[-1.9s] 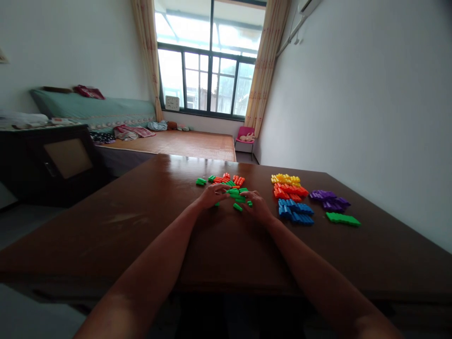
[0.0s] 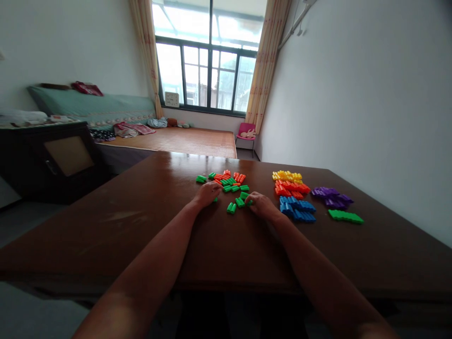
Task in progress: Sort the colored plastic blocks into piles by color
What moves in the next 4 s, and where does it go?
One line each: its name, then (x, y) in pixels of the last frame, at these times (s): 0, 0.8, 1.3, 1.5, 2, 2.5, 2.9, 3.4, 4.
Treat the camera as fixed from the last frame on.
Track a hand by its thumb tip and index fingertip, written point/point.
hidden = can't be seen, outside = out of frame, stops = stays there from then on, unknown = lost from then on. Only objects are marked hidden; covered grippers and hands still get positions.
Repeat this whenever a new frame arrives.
bunch of green blocks: (241, 202) (238, 204) (237, 203) (237, 203) (238, 201) (257, 190) (343, 207) (334, 206) (327, 209)
right hand: (251, 207)/(245, 205) (249, 200)/(242, 199) (245, 200)/(240, 198) (240, 200)/(239, 197) (237, 208)/(238, 198) (254, 196)/(254, 184) (337, 206)/(347, 202) (332, 209)/(339, 205) (323, 211)/(328, 207)

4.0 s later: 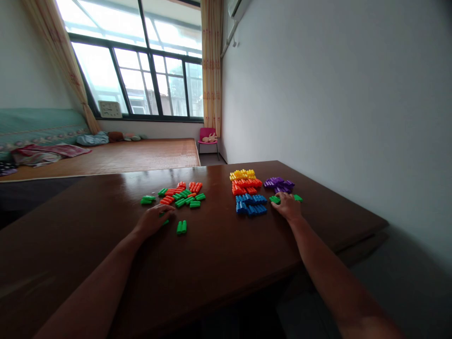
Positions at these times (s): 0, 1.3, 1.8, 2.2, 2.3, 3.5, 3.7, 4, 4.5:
green plastic block: (182, 227) (182, 227) (184, 227) (191, 220) (192, 219) (289, 199) hidden hidden hidden
green plastic block: (195, 204) (195, 204) (195, 204) (195, 204) (195, 204) (195, 204) (195, 204) (195, 207) (206, 215)
left hand: (173, 212)/(175, 211) (166, 206)/(166, 212) (167, 209)/(166, 217) (170, 209)/(168, 216) (168, 207)/(168, 214) (164, 206)/(166, 210) (157, 204)/(162, 210) stops
right hand: (274, 201)/(277, 197) (267, 194)/(266, 188) (181, 234)/(184, 223) (190, 226)/(190, 217) (191, 225)/(188, 220) (284, 193)/(285, 191) (257, 196)/(254, 192) (195, 211)/(194, 205) (204, 217)/(201, 215)

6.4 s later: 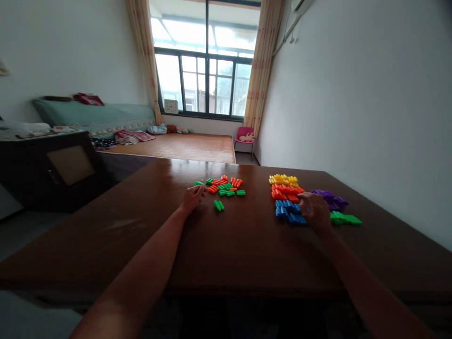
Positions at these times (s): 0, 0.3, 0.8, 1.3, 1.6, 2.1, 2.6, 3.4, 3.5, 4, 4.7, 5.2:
green plastic block: (219, 205) (219, 205) (219, 205) (219, 205) (219, 205) (218, 204) (229, 209) (269, 233) (306, 235) (333, 226) stops
green plastic block: (198, 185) (198, 185) (198, 185) (204, 188) (207, 190) (212, 193) (212, 194) (208, 193) (210, 195) (216, 200) (263, 216) (346, 226)
orange plastic block: hidden hidden hidden (213, 191) (213, 191) (220, 194) stops
left hand: (207, 186)/(208, 192) (200, 185)/(203, 192) (192, 187)/(192, 183) (206, 193)/(209, 191) (210, 194)/(211, 188) (211, 199)/(216, 189) (209, 194)/(213, 189) (213, 196)/(213, 191) (213, 197)/(213, 190) (221, 201)/(218, 194) (249, 211)/(246, 207) (248, 208)/(246, 207)
right hand: (303, 202)/(299, 197) (230, 204)/(228, 197) (227, 197)/(223, 193) (243, 196)/(242, 193) (240, 196)/(240, 193) (218, 208)/(214, 199) (231, 203)/(226, 203) (268, 241)/(262, 226) (302, 240)/(298, 227) (335, 223)/(339, 219) (265, 223)/(265, 214) (337, 223)/(342, 222)

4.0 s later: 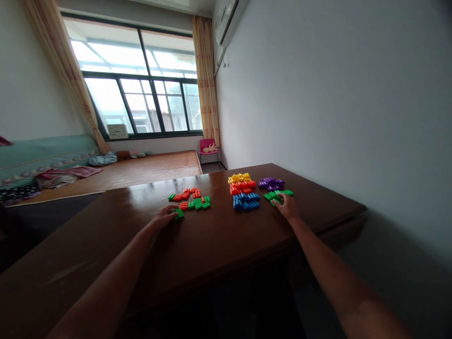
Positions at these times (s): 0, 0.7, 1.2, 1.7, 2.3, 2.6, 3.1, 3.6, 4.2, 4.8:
green plastic block: (179, 214) (221, 213) (283, 200) hidden hidden hidden hidden hidden hidden hidden
bunch of green blocks: (206, 205) (206, 205) (206, 205) (206, 205) (208, 208) (211, 213) (217, 208) (212, 213) (214, 214) (289, 200)
left hand: (183, 213)/(181, 208) (207, 212)/(207, 211) (205, 210)/(206, 211) (194, 208)/(195, 206) (205, 215)/(203, 207) (200, 213)/(201, 204) (211, 220)/(208, 214) (208, 216)/(206, 211) (189, 205)/(191, 205) (191, 205)/(193, 205)
right hand: (275, 200)/(278, 196) (223, 218)/(222, 211) (276, 200)/(281, 198) (276, 199)/(277, 194) (206, 213)/(204, 209) (216, 213)/(211, 206) (218, 211)/(215, 206) (212, 220)/(210, 207) (212, 222)/(209, 214) (288, 204)/(286, 197)

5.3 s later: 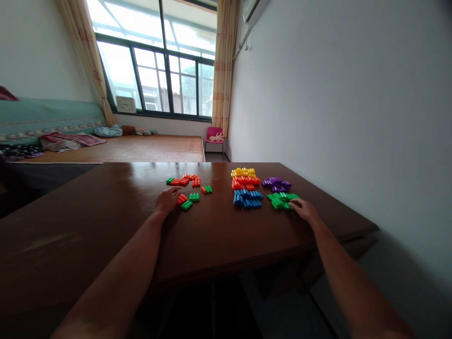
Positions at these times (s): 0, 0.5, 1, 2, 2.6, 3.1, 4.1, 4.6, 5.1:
row of green blocks: (194, 198) (194, 198) (201, 202) (196, 205) (256, 194) (285, 202) hidden hidden hidden
left hand: (181, 191)/(183, 189) (189, 200)/(190, 198) (191, 211)/(192, 206) (185, 194)/(187, 195) (183, 194)/(184, 195) (183, 195)/(184, 195) (184, 194)/(187, 194) (169, 192)/(171, 190) (187, 176)/(185, 174)
right hand: (293, 204)/(292, 203) (218, 203)/(213, 199) (205, 205)/(203, 200) (194, 211)/(195, 203) (255, 199)/(252, 191) (285, 207)/(285, 197) (272, 197)/(267, 191) (199, 193)/(204, 188) (204, 190)/(203, 188)

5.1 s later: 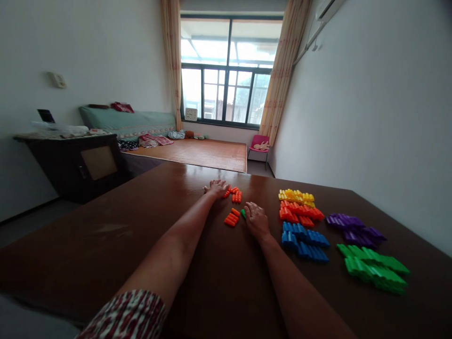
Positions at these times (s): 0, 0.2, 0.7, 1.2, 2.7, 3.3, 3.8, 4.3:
green plastic block: (244, 214) (243, 213) (246, 221) (246, 226) stops
green plastic block: (215, 189) (216, 188) hidden hidden (210, 208) stops
bunch of orange blocks: (227, 192) (233, 195) (222, 214) (220, 223) (215, 221) stops
orange plastic block: (237, 197) (239, 198) (238, 213) (233, 215) (233, 215) (231, 213) (301, 202) (304, 209)
left hand: (230, 186)/(227, 183) (240, 195)/(237, 189) (227, 204)/(231, 202) (222, 207)/(226, 208) (210, 200)/(214, 198) stops
right hand: (246, 208)/(245, 204) (245, 210)/(244, 205) (251, 212)/(247, 208) (250, 214)/(248, 214) (246, 217)/(242, 211) (228, 215)/(231, 210) (293, 203)/(298, 201) (304, 208)/(305, 209)

